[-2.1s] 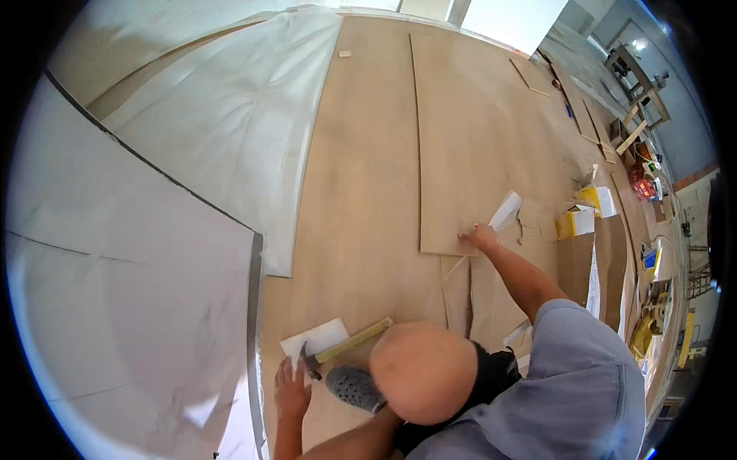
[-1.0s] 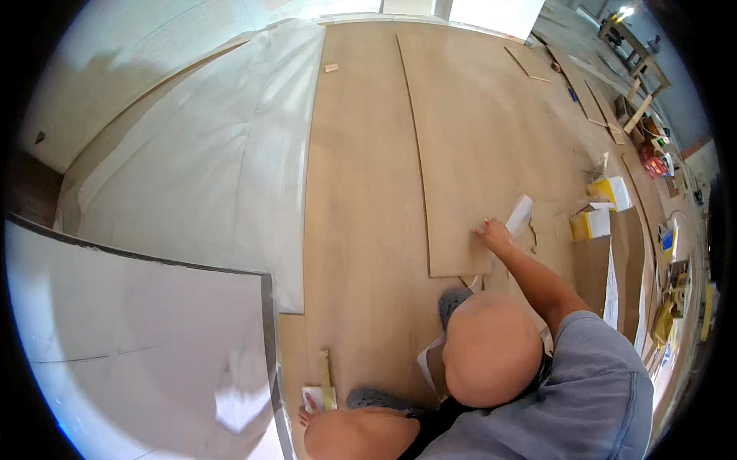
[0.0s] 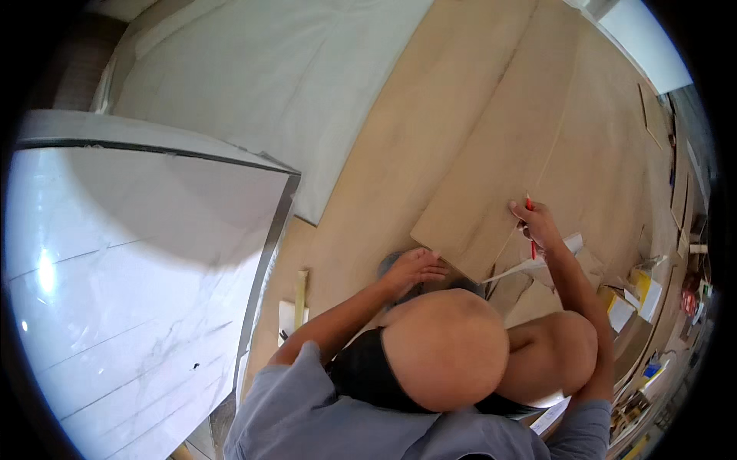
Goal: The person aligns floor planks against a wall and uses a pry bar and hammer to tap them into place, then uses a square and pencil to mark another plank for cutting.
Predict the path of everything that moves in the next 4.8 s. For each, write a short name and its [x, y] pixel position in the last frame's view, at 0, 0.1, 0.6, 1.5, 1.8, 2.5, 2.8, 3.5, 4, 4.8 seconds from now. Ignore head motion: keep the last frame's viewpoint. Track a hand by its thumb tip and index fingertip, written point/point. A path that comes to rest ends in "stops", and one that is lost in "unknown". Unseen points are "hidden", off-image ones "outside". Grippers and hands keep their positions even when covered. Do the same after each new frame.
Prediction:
long wooden floor plank: [507, 144] [508, 140] [474, 103] [400, 99] [397, 118] [393, 110] [391, 111] stops
red pencil: [531, 224] [532, 223] [581, 168] [463, 73] [448, 83] [462, 76] stops
left hand: [436, 255]/[440, 259] [437, 252]/[443, 251] [379, 216]/[382, 219] [342, 242]/[324, 239] [344, 252]/[322, 249] [319, 225]/[300, 224] [313, 219]/[293, 220] [314, 220]/[293, 223] [341, 228]/[318, 227] [333, 229]/[331, 233]
right hand: [513, 203]/[520, 218] [510, 205]/[519, 220] [541, 137]/[554, 160] [451, 57]/[462, 58] [429, 67]/[431, 67] [433, 65]/[437, 71] stops

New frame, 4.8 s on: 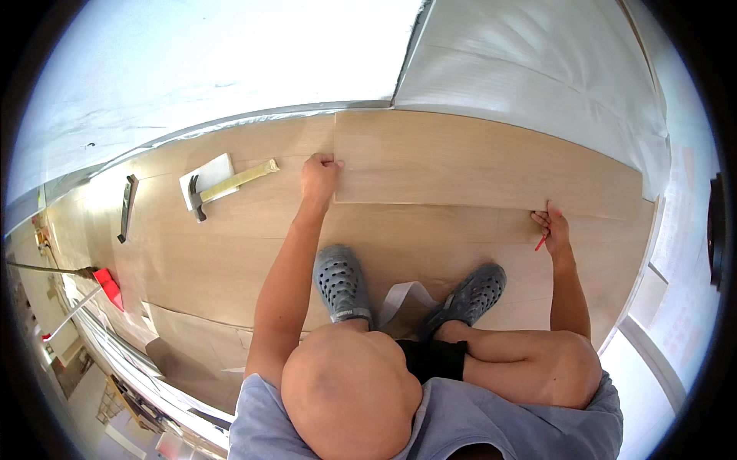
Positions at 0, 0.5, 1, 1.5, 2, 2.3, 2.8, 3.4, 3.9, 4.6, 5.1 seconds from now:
long wooden floor plank: [489, 160] [491, 164] [491, 162] [518, 186] [517, 171] [522, 166] [488, 175] [481, 175] stops
red pencil: [542, 237] [545, 236] [547, 245] [567, 241] [586, 229] [593, 210] [556, 185] [462, 138] [406, 113] [423, 120] [399, 146]
small wooden spacer block: hidden hidden hidden hidden hidden [601, 209] [580, 250] [437, 128] [382, 112] stops
left hand: [341, 164]/[334, 162] [340, 163]/[331, 162] [329, 158]/[323, 158] [309, 189]/[304, 177] [293, 181]/[293, 167] [272, 170]/[267, 175] [302, 176]/[298, 167] [323, 173]/[316, 154] [362, 132]/[360, 125] [375, 116]/[371, 127] [376, 115]/[373, 124]
right hand: [552, 201]/[544, 209] [551, 200]/[544, 209] [544, 203]/[536, 213] [566, 237]/[563, 243] [585, 225]/[591, 220] [595, 211]/[605, 205] [592, 251]/[595, 251] [444, 120]/[442, 115] [383, 102]/[385, 114] [418, 101]/[412, 108] [395, 141]/[401, 137]

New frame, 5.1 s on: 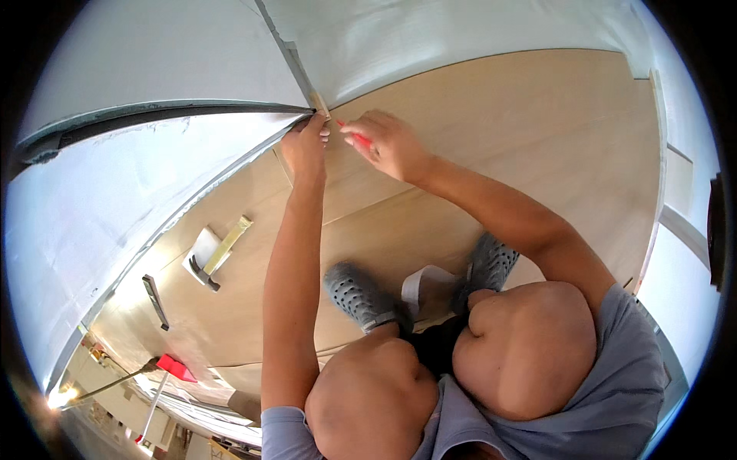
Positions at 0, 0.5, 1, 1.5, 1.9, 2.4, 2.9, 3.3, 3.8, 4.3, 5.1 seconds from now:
red pencil: [358, 137] [338, 123] [339, 127] [397, 146] [432, 195] [487, 182] [577, 177] [508, 330] [428, 358] [451, 342] [599, 252]
small wooden spacer block: [320, 106] [320, 104] [322, 105] [336, 108] [382, 152] [435, 208] [475, 257] stops
white plastic wrapper scrap: hidden hidden hidden hidden hidden hidden hidden [482, 371] [482, 371] [473, 364] [595, 274]
left hand: [322, 114]/[325, 123] [321, 115]/[324, 122] [322, 115]/[325, 121] [348, 119]/[340, 129] [429, 201]/[425, 193] [307, 297]/[301, 293] [356, 331]/[345, 325] [328, 303]/[323, 286] [344, 261]/[350, 241] [368, 258]/[375, 239] [353, 367]/[336, 350]
right hand: [350, 134]/[356, 126] [347, 139]/[358, 142] [346, 140]/[359, 149] [398, 156]/[406, 162] [440, 212]/[426, 184] [489, 192]/[478, 174] [553, 187]/[552, 173] [502, 335]/[495, 340] [425, 358]/[424, 360] [441, 337]/[437, 336] [591, 251]/[596, 241]

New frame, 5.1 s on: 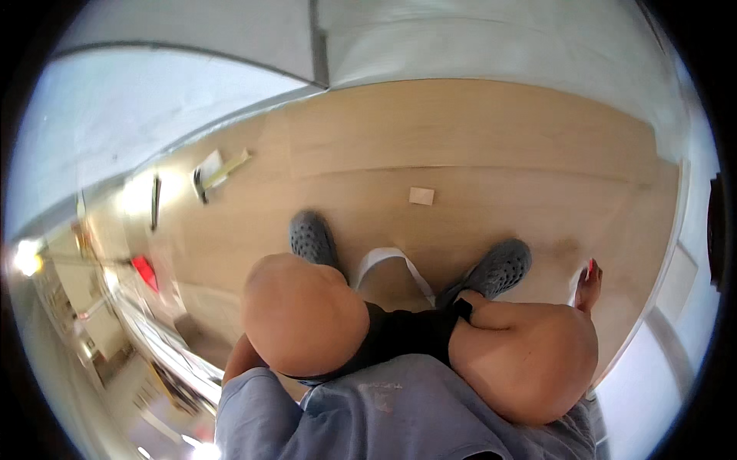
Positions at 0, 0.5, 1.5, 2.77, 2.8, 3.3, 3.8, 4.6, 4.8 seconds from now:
long wooden floor plank: [478, 124] [478, 124] [472, 121] [465, 152] stops
red pencil: [590, 270] [578, 230] [520, 113] [420, 171] [415, 174] [402, 105] [409, 104] [377, 126] [365, 122]
metal try square: hidden [311, 375] [326, 376] [336, 255] [335, 255] [344, 186] [345, 163] [336, 171] [337, 170]
white plastic wrapper scrap: [578, 284] [525, 227] stops
left hand: [308, 305]/[299, 285] [414, 351]/[401, 344] [353, 379]/[353, 380] [423, 193]/[422, 181] [420, 195]/[420, 183] [411, 186]/[393, 158] [407, 174]/[384, 145] [411, 177]/[386, 146] [414, 177]/[386, 145]
right hand: [581, 268]/[588, 258] [545, 177]/[536, 170] [527, 133]/[524, 103] [422, 197]/[423, 174] [421, 196]/[418, 173] [408, 110]/[396, 95] [410, 109]/[397, 98] [371, 119]/[358, 118] [355, 120]/[349, 123]

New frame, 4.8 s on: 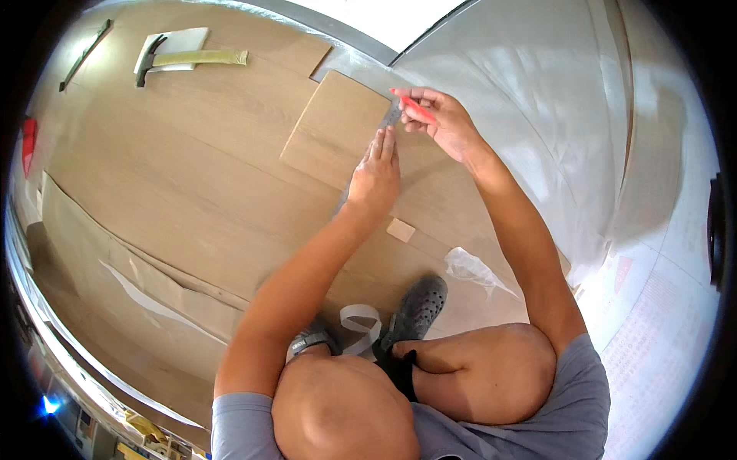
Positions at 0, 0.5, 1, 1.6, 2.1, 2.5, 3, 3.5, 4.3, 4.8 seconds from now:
red pencil: [417, 108] [408, 80] [381, 109] [424, 112] [347, 185] [372, 150] [378, 154] stops
metal try square: [385, 127] [386, 126] [363, 163] [372, 145] [289, 168] [282, 102] [291, 91] stops
left hand: [388, 179]/[391, 137] [389, 176]/[391, 139] [385, 175]/[390, 144] [394, 198]/[400, 169] [317, 174]/[287, 146] [275, 135]/[262, 114] [278, 122]/[270, 103] stops
right hand: [414, 100]/[398, 97] [402, 89]/[400, 91] [380, 122]/[378, 125] [425, 120]/[430, 108] [341, 203]/[359, 210] [383, 151]/[376, 131] [388, 157]/[380, 133] [388, 157]/[380, 132] [390, 154]/[380, 129] [385, 143]/[378, 124]

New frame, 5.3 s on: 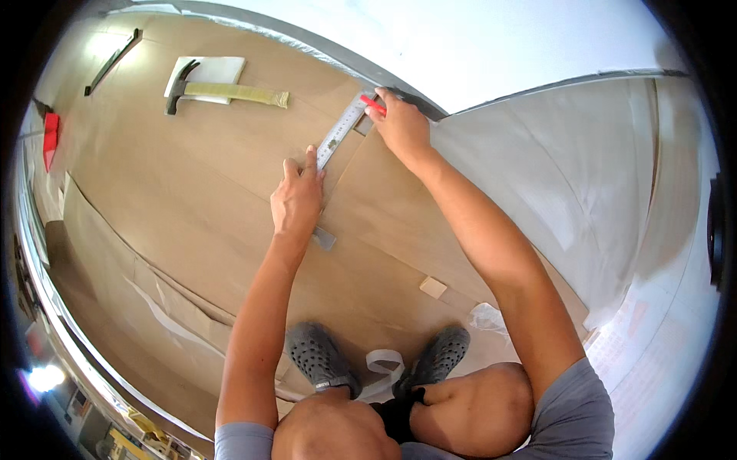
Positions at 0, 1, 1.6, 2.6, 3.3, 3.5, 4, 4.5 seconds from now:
long wooden floor plank: [478, 236] [478, 236] [478, 236] [478, 236] [459, 244] [453, 254] stops
red pencil: [374, 106] [372, 105] [389, 87] [379, 98] [402, 203] [410, 197] [419, 187] [412, 194]
metal try square: [333, 141] [332, 144] [333, 140] [331, 143] [327, 227] stops
left hand: [320, 174]/[311, 150] [321, 173]/[311, 149] [322, 170]/[312, 146] [320, 172]/[311, 148] [317, 261]/[308, 239] stops
right hand: [370, 111]/[382, 91] [375, 110]/[381, 91] [381, 101]/[378, 90] [383, 105]/[381, 89] [405, 199]/[393, 185] [402, 197]/[388, 183] [406, 172]/[390, 188] [390, 184]/[381, 187]

